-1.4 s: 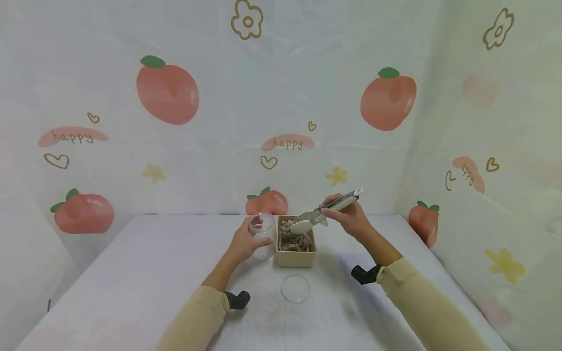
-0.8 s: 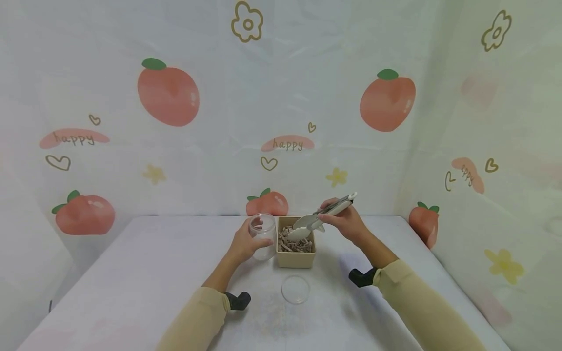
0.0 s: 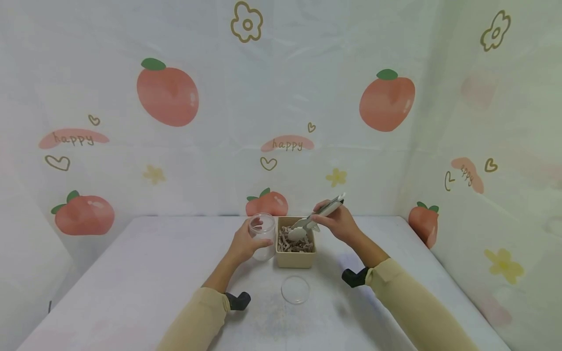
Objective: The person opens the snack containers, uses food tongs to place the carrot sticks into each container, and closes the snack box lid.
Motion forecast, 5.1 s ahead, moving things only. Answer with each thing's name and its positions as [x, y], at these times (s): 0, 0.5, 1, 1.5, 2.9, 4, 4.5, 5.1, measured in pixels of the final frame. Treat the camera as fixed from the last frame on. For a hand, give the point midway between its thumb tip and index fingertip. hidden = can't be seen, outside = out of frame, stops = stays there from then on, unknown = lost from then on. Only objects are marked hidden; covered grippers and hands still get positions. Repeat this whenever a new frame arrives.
metal food tongs with white tips: [316, 216] [325, 203] [319, 192] [299, 194] [320, 196] [313, 225] stops
bunch of brownish snack sticks: [287, 233] [290, 219] [278, 205] [261, 211] hidden hidden hidden hidden
right hand: [311, 216] [320, 202] [314, 188] [293, 192] [314, 192] [308, 224] stops

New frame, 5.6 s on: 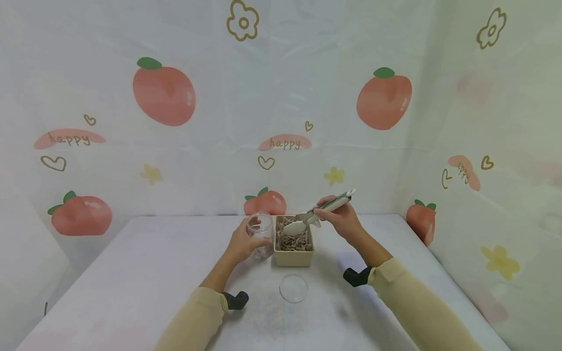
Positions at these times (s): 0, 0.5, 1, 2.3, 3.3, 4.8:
metal food tongs with white tips: [319, 211] [321, 202] [312, 191] [292, 203] [318, 200] [310, 220]
bunch of brownish snack sticks: [284, 225] [285, 213] [273, 201] [253, 222] hidden hidden
right hand: [313, 210] [317, 199] [307, 188] [287, 200] [315, 198] [305, 220]

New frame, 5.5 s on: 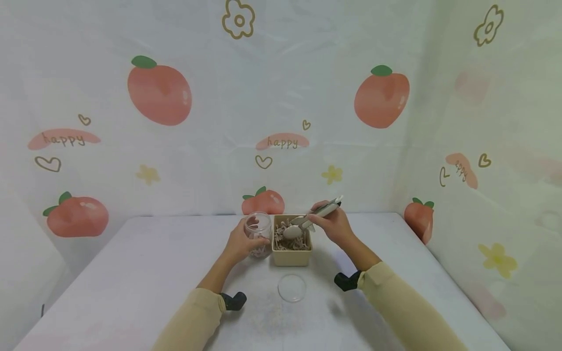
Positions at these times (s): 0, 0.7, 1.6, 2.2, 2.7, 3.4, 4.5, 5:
metal food tongs with white tips: [313, 214] [315, 209] [313, 209] [315, 198] [302, 195] [297, 198] [314, 211] [310, 220]
bunch of brownish snack sticks: [284, 230] [284, 220] [282, 220] [275, 207] [260, 207] hidden hidden hidden
right hand: [307, 214] [311, 207] [309, 207] [309, 195] [295, 193] [291, 195] [311, 208] [306, 216]

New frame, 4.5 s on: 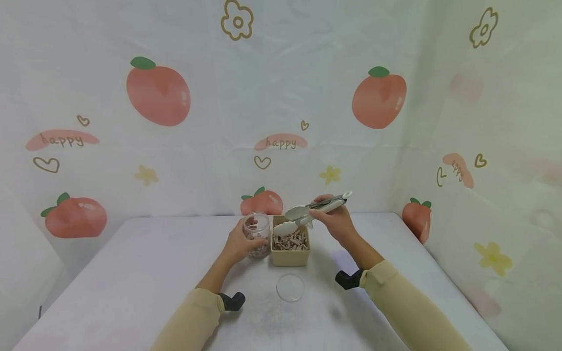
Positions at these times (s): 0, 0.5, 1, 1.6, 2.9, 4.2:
metal food tongs with white tips: [313, 211] [308, 220] [303, 221] [304, 218] [308, 198] [286, 204]
bunch of brownish snack sticks: hidden hidden [279, 234] [277, 231] [272, 209] [250, 221]
right hand: [309, 208] [305, 216] [301, 218] [300, 217] [304, 195] [282, 201]

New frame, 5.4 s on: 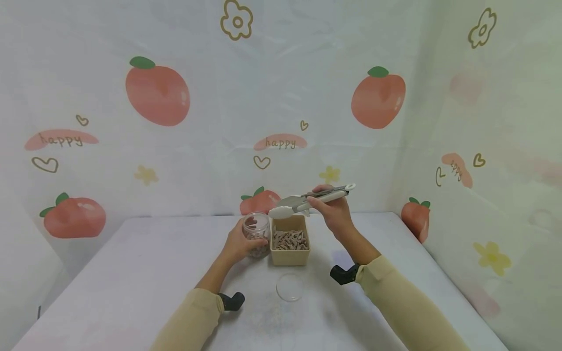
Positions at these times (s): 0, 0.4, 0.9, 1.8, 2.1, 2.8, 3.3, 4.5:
metal food tongs with white tips: [312, 199] [314, 210] [312, 219] [310, 220] [310, 222] [308, 221] stops
right hand: [307, 197] [312, 206] [308, 216] [305, 216] [303, 221] [304, 219] [302, 219] [305, 216]

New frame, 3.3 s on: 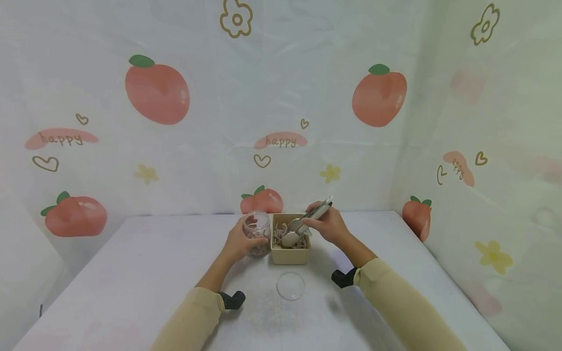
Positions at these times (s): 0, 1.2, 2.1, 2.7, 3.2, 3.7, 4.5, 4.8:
metal food tongs with white tips: [307, 219] [309, 216] [310, 213] [314, 206] [315, 196] [304, 190] [288, 197] [289, 198]
bunch of brownish snack sticks: [283, 235] [282, 230] [280, 227] [282, 220] [278, 210] [264, 201] [248, 206] [249, 209]
right hand: [302, 218] [306, 215] [307, 211] [310, 204] [308, 193] [299, 186] [283, 192] [285, 194]

